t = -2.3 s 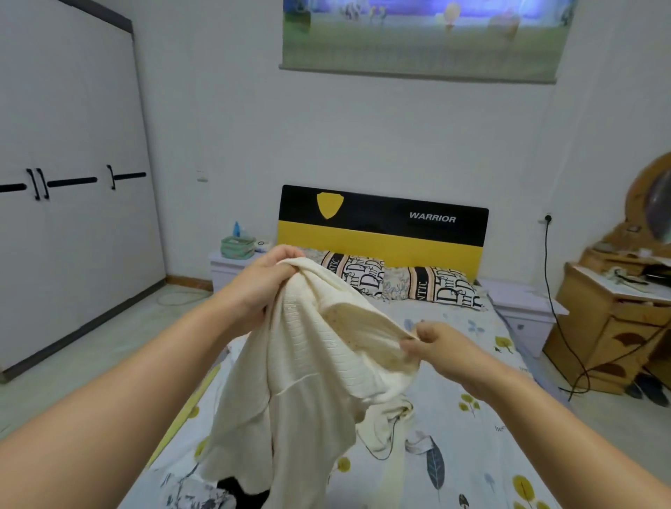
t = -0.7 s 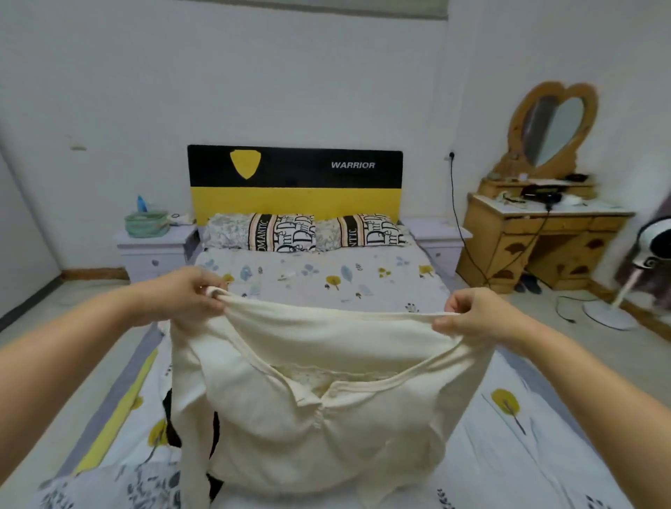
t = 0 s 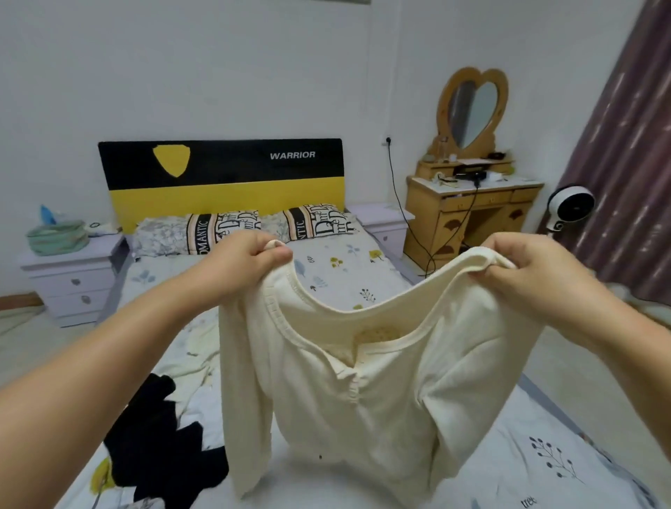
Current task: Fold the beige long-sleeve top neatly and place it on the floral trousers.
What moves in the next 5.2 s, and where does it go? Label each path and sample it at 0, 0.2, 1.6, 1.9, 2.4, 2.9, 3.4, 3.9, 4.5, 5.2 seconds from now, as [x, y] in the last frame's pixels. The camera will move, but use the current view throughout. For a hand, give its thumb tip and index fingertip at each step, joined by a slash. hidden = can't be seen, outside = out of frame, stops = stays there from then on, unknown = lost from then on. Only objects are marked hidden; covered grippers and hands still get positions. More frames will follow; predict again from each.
beige long-sleeve top with dotted hem: [356, 399] [406, 390] [409, 430] [408, 428] [415, 429] [402, 433] [397, 431] [410, 428] [411, 436] [406, 429]
left hand: [292, 248]/[275, 272] [333, 194]/[318, 223] [369, 363]/[358, 358] [361, 349]/[361, 355] [397, 389]/[387, 373] [381, 405]/[373, 403] [330, 400]/[330, 404] [387, 384]/[393, 386] [371, 369]/[369, 371] [385, 392]/[385, 380]
right hand: [469, 262]/[468, 273] [515, 204]/[517, 218] [443, 376]/[455, 371] [457, 376]/[455, 375] [425, 394]/[433, 378] [402, 446]/[402, 420] [386, 432]/[387, 416] [410, 423]/[411, 416] [431, 433]/[424, 418] [402, 433]/[406, 439]

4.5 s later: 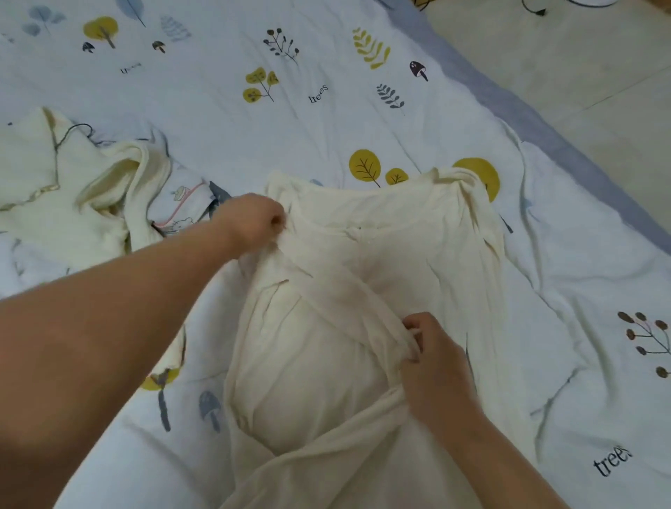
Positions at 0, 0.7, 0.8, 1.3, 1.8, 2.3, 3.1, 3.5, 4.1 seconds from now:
beige long-sleeve top with dotted hem: [367, 341] [358, 328] [360, 335] [353, 353] stops
left hand: [277, 220]/[277, 222] [310, 267]/[310, 238] [297, 294]/[295, 262] outside/[223, 482] [297, 360]/[298, 364] [221, 237]/[218, 239] [368, 493]/[356, 478] outside [269, 293]/[271, 306]
right hand: [409, 355]/[393, 327] [340, 369]/[352, 372] [353, 368]/[352, 350] [331, 423]/[354, 455] [406, 465]/[412, 411] [390, 455]/[409, 397] [412, 458]/[414, 426] [453, 482]/[424, 437] [352, 351]/[354, 341]

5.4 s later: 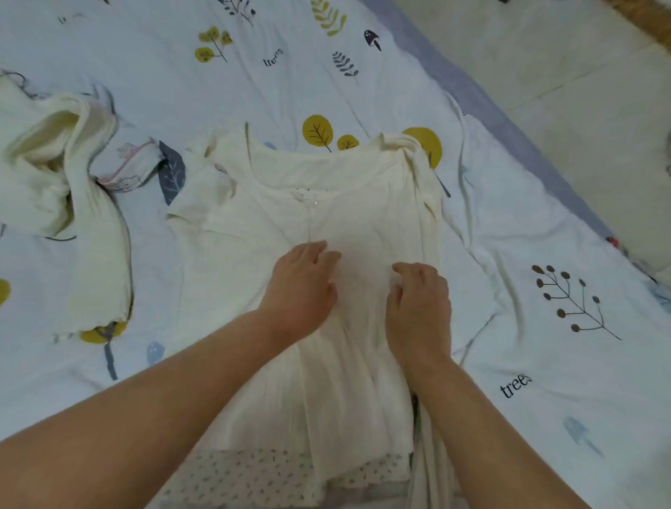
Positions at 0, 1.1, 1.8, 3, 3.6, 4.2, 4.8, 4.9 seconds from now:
beige long-sleeve top with dotted hem: [299, 315] [294, 314] [286, 312] [290, 301] [294, 299] [297, 317] [287, 334] [290, 330]
left hand: [328, 283]/[334, 255] [309, 271]/[292, 291] [254, 299]/[238, 304] [200, 376]/[226, 361] [219, 339]/[214, 310] [215, 384]/[190, 395] [130, 461]/[160, 391] [121, 485]/[188, 417]
right hand: [398, 283]/[395, 263] [363, 352]/[368, 350] [266, 376]/[263, 348] [344, 194]/[346, 195] [300, 288]/[321, 240] [373, 384]/[401, 357] [412, 453]/[385, 384] [449, 485]/[375, 408]

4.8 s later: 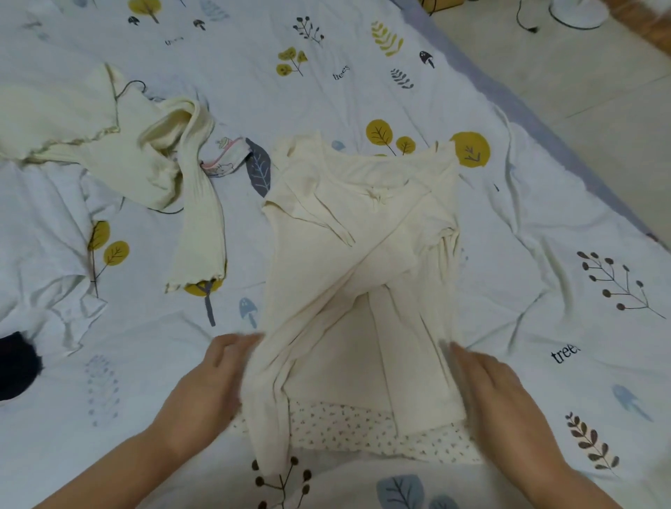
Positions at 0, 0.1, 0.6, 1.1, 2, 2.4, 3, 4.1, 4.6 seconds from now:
beige long-sleeve top with dotted hem: [362, 294] [361, 294] [365, 255] [367, 213] [368, 216] [370, 268] [363, 261] [314, 245] [307, 257]
left hand: [230, 391]/[257, 333] [220, 411]/[279, 355] [288, 305]/[304, 287] [307, 174]/[297, 187] [264, 208]/[266, 221] [282, 212]/[264, 215] [341, 241]/[325, 213] [321, 167]/[341, 185] [280, 245]/[257, 218]
right hand: [474, 400]/[449, 338] [507, 433]/[438, 362] [446, 330]/[422, 316] [427, 203]/[447, 195] [455, 220]/[465, 234] [448, 221]/[460, 228] [389, 247]/[409, 216] [312, 242]/[314, 209] [311, 280]/[328, 242]

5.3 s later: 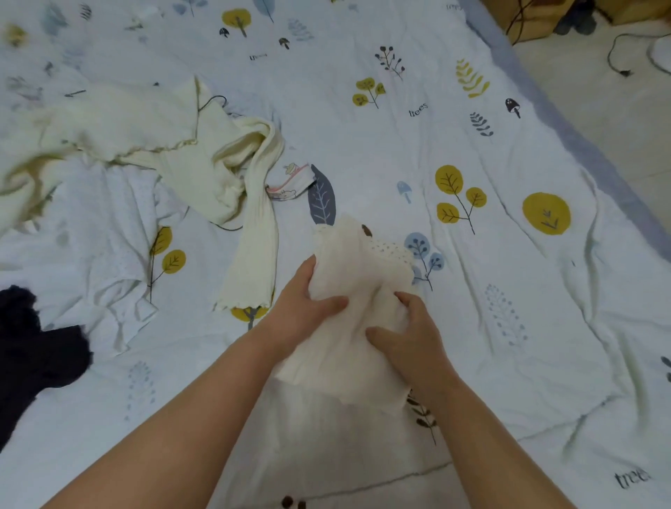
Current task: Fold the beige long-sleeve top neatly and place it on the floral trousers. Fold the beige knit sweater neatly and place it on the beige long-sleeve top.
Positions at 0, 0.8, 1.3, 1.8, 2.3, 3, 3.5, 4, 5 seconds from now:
beige long-sleeve top with dotted hem: [351, 315] outside outside outside outside outside outside stops
beige knit sweater with black lacing: [183, 142] [183, 142] [183, 142] [183, 142] [183, 142] [183, 142] [183, 142] [183, 142] [63, 192]
left hand: [357, 298]/[331, 256] outside unknown

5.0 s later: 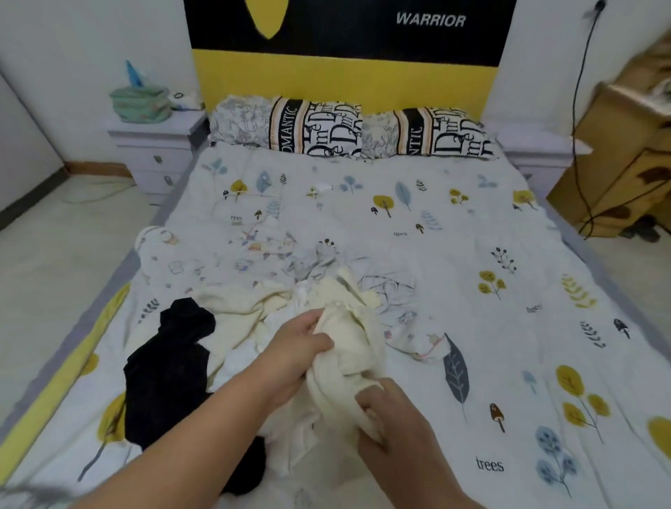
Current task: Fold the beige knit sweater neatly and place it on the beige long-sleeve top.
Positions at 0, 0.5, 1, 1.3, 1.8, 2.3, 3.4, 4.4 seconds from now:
beige knit sweater with black lacing: [344, 357] [335, 332] hidden hidden hidden hidden hidden outside
left hand: [335, 348]/[346, 319] [305, 180]/[366, 138] unknown

